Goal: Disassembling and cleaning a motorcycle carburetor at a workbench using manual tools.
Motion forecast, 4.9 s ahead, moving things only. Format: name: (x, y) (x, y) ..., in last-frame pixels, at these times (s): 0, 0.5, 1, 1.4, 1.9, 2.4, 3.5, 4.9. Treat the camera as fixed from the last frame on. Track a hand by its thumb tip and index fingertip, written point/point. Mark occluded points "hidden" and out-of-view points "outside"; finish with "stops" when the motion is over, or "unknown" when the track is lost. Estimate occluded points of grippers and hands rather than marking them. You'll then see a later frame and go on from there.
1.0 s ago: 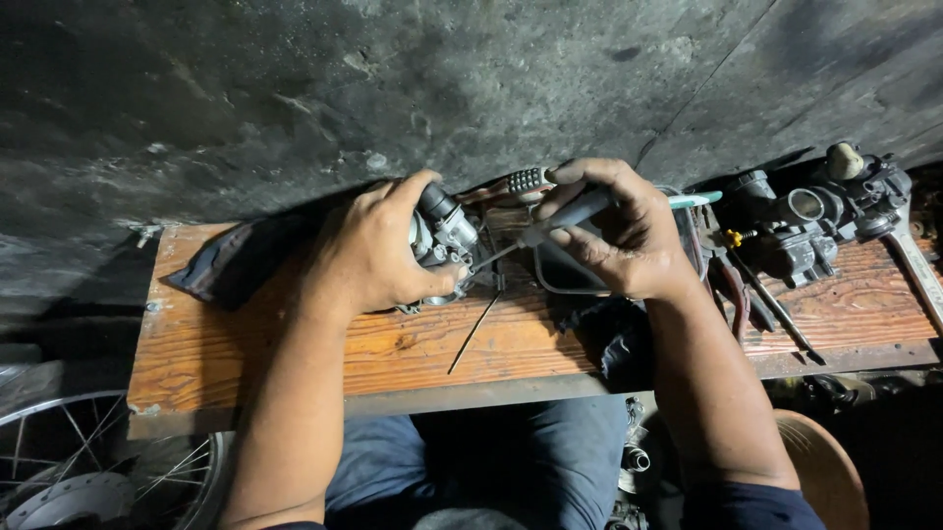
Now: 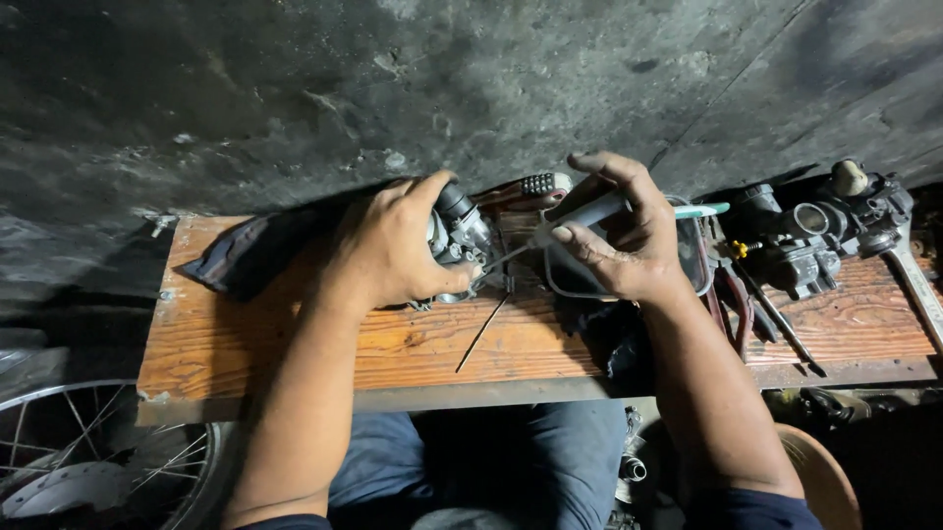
left hand: (470, 274)/(450, 179) (472, 273)/(452, 179) (469, 275)/(448, 178) (470, 273)/(445, 176) (472, 275)/(451, 179) (471, 277)/(453, 178) (448, 294)/(464, 188) (460, 283)/(454, 178)
right hand: (568, 229)/(587, 160) (573, 221)/(592, 175) (562, 227)/(578, 163) (568, 223)/(584, 158) (561, 236)/(577, 177) (565, 230)/(581, 170) (574, 247)/(587, 192) (565, 255)/(567, 234)

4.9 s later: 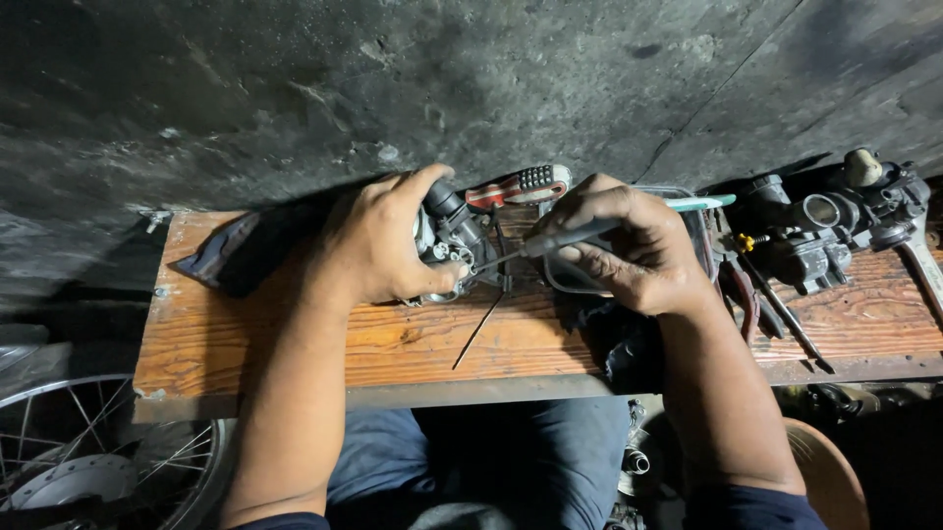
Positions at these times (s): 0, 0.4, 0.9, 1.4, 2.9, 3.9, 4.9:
right hand: (561, 251)/(563, 229) (559, 249)/(571, 213) (560, 245)/(575, 215) (579, 223)/(571, 185) (578, 233)/(589, 192) (579, 217)/(590, 155) (591, 213)/(591, 160)

